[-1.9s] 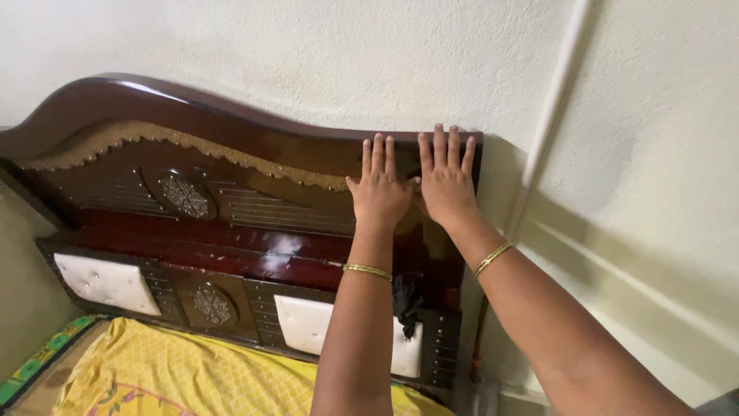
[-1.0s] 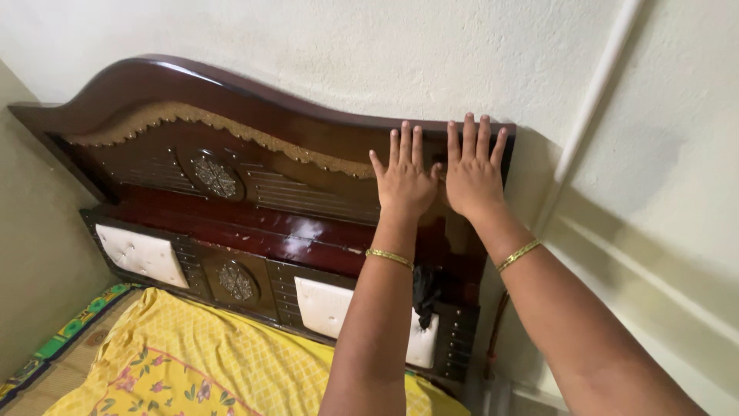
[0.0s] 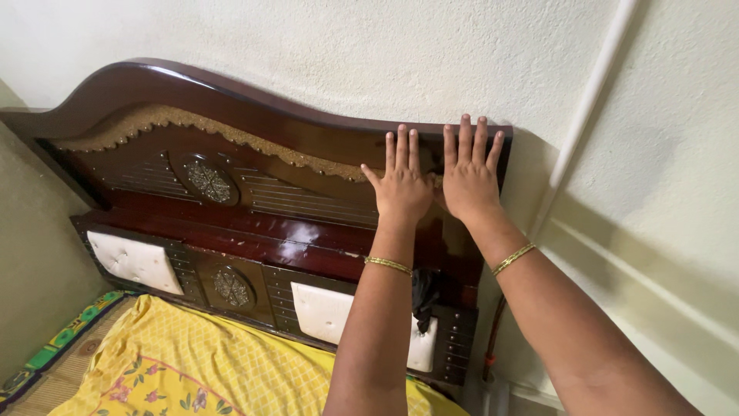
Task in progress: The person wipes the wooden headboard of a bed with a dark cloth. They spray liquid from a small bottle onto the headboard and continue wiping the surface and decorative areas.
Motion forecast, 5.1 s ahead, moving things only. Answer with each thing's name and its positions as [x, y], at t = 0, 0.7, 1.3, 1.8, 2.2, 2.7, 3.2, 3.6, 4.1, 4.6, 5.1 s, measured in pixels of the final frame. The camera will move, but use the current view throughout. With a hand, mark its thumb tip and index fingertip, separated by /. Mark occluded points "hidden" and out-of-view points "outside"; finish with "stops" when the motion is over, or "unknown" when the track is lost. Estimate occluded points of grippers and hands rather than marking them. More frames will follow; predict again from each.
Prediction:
dark cloth: [424, 298] [424, 298] [424, 298] [411, 290] [406, 275] [411, 305] [427, 260] [436, 309] [474, 273] [428, 305] [422, 320]
small clear plastic bottle: hidden hidden [394, 251] [379, 294] [366, 338] [373, 333] [346, 310] [361, 320] [388, 316] [351, 292] [352, 261]
left hand: [429, 172]/[412, 129] [425, 180]/[411, 139] [406, 261]/[385, 242] [390, 292]/[374, 280] [378, 338]/[368, 311] [380, 334]/[381, 305] [352, 299]/[347, 272] [373, 308]/[368, 287] [395, 302]/[385, 272] [371, 302]/[345, 275] [366, 267]/[376, 243]
right hand: [448, 168]/[450, 125] [448, 169]/[452, 123] [422, 183]/[457, 129] [415, 279]/[431, 272] [412, 253]/[415, 243] [442, 290]/[403, 247] [444, 262]/[444, 247] [430, 302]/[424, 289] [440, 251]/[435, 233] [387, 304]/[383, 282] [388, 310]/[382, 289]

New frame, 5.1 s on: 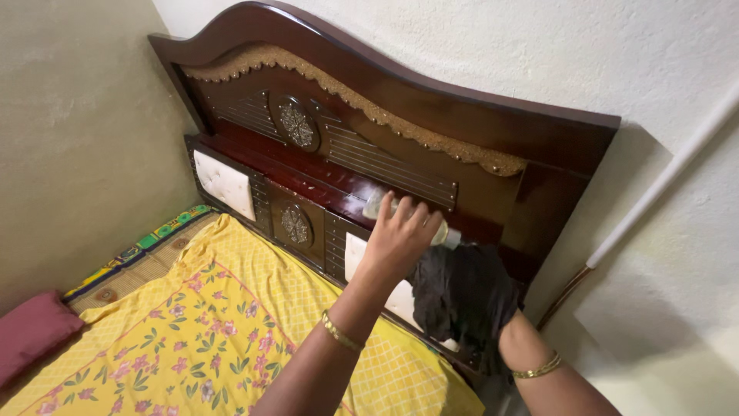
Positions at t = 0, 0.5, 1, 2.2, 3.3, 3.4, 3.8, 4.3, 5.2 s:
dark cloth: [465, 295] [489, 285] [490, 283] [585, 299] [566, 110] [560, 98] [522, 217] [524, 251] [504, 286]
small clear plastic bottle: [409, 220] [426, 217] [419, 219] [432, 232] stops
left hand: [420, 231]/[436, 210] [434, 236]/[453, 212] [427, 239]/[443, 207] [426, 238]/[406, 222] [537, 106]/[514, 91] [557, 119]/[533, 93] [524, 235]/[527, 219] [507, 251]/[506, 226] [504, 305]/[498, 287]
right hand: [433, 276]/[432, 254] [455, 259]/[456, 235] [457, 258]/[455, 241] [588, 257]/[582, 264] [608, 110]/[617, 88] [588, 115]/[594, 89] [537, 240]/[542, 226] [538, 266]/[550, 254] [519, 302]/[524, 288]

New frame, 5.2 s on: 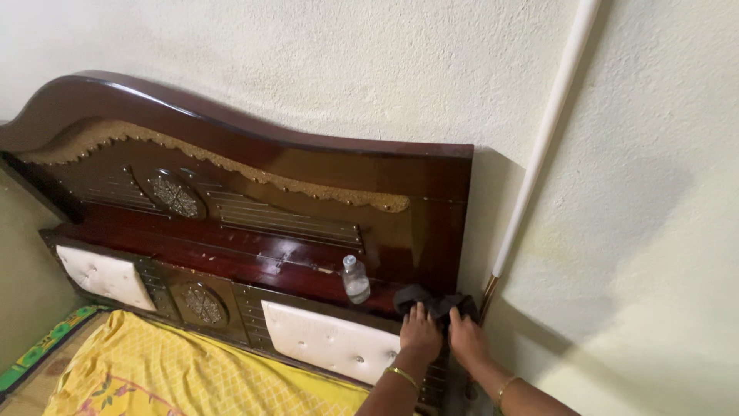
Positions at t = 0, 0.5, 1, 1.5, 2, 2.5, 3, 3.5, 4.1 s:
dark cloth: [435, 305] [456, 194] [415, 152] [443, 161] [380, 147] [264, 133] [164, 83] [135, 79] [277, 130]
left hand: [438, 327]/[429, 309] [448, 219]/[432, 186] [398, 172]/[378, 163] [424, 176]/[418, 162] [362, 177]/[361, 158] [243, 164]/[243, 150] [147, 116]/[153, 100] [127, 102]/[130, 102] [274, 164]/[274, 143]
right hand: [450, 320]/[452, 305] [474, 212]/[479, 202] [399, 167]/[418, 147] [464, 171]/[463, 147] [385, 171]/[387, 139] [267, 154]/[271, 134] [176, 105]/[182, 98] [148, 95]/[151, 91] [296, 144]/[296, 141]

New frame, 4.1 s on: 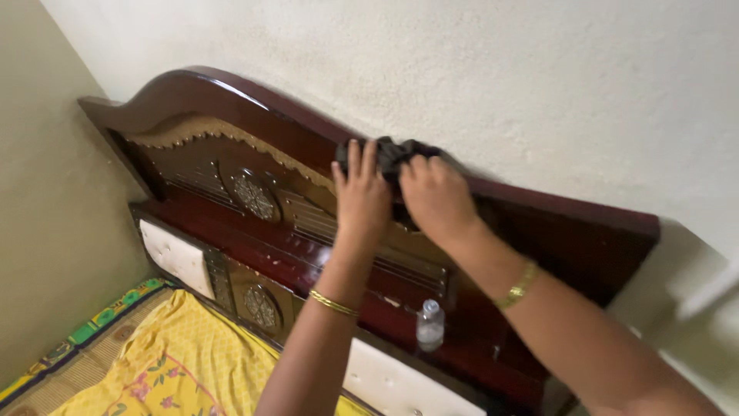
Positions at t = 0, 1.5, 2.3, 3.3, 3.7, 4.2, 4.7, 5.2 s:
dark cloth: [390, 159] [241, 115] [581, 223] [553, 305] [580, 326] [542, 363] [480, 371] [437, 348]
small clear plastic bottle: [430, 327] [430, 327] [430, 327] [430, 327] [430, 327] [430, 327] [431, 320] [349, 291]
left hand: [378, 195]/[381, 170] [276, 142]/[247, 115] [541, 250]/[552, 211] [551, 320]/[529, 278] [546, 333]/[525, 300] [506, 364]/[506, 338] [458, 328]/[413, 300] [359, 293]/[339, 274]
right hand: [412, 180]/[412, 176] [269, 155]/[248, 125] [544, 279]/[615, 228] [559, 317]/[560, 310] [563, 328]/[581, 306] [560, 389]/[567, 385] [492, 403]/[497, 386] [440, 349]/[448, 352]

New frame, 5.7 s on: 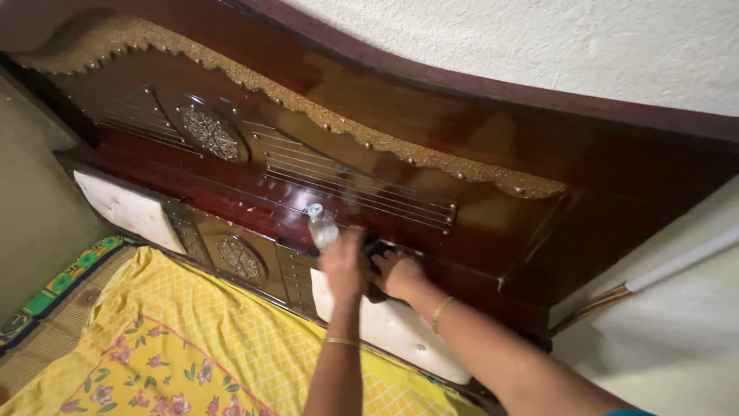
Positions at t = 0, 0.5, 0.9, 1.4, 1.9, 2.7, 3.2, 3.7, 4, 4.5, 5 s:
dark cloth: [379, 261] [459, 293] [463, 287] [377, 264] [488, 312] [459, 247] [461, 190] [459, 211] [499, 221] [415, 171] [405, 185]
left hand: [358, 245]/[352, 229] [492, 303]/[466, 285] [466, 335]/[464, 303] [393, 290]/[383, 269] [471, 290]/[465, 278] [479, 262]/[467, 233] [492, 193]/[452, 163] [468, 212]/[426, 197] [537, 246]/[529, 213] [410, 170]/[380, 135] [428, 177]/[373, 166]
right hand: [369, 274]/[379, 262] [503, 332]/[519, 332] [473, 336]/[468, 298] [407, 311]/[400, 275] [524, 330]/[529, 321] [490, 274]/[486, 262] [522, 228]/[517, 196] [496, 250]/[479, 217] [553, 271]/[541, 230] [464, 226]/[448, 205] [459, 240]/[453, 224]

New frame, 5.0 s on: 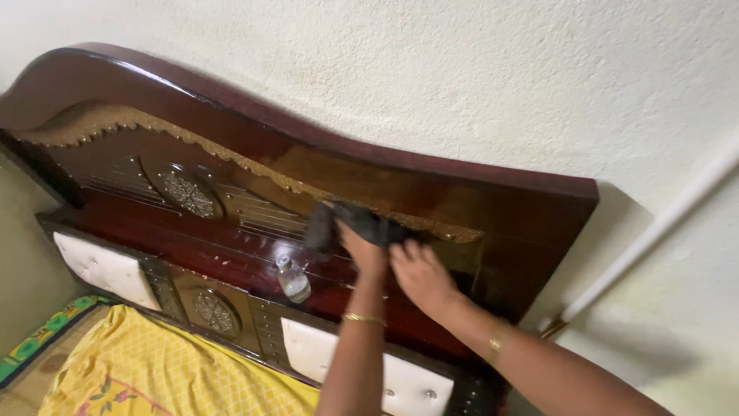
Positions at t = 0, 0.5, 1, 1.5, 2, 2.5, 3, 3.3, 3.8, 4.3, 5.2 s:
dark cloth: [363, 226] [353, 233] [359, 246] [372, 257] [400, 292] [470, 317] [521, 263] [557, 230] [499, 302] [510, 302] [484, 329]
left hand: [383, 219]/[337, 210] [355, 213]/[320, 206] [367, 231]/[329, 230] [367, 246]/[336, 234] [376, 278]/[352, 274] [453, 279]/[432, 278] [534, 277]/[475, 225] [539, 248]/[518, 205] [499, 322]/[477, 294] [503, 314]/[485, 275] [494, 346]/[463, 316]
right hand: [409, 272]/[404, 259] [391, 264]/[387, 253] [410, 284]/[406, 276] [408, 294]/[408, 289] [425, 321]/[424, 319] [475, 342]/[486, 322] [567, 269]/[580, 249] [583, 238]/[632, 204] [506, 318]/[534, 305] [539, 305]/[554, 283] [499, 338]/[519, 327]

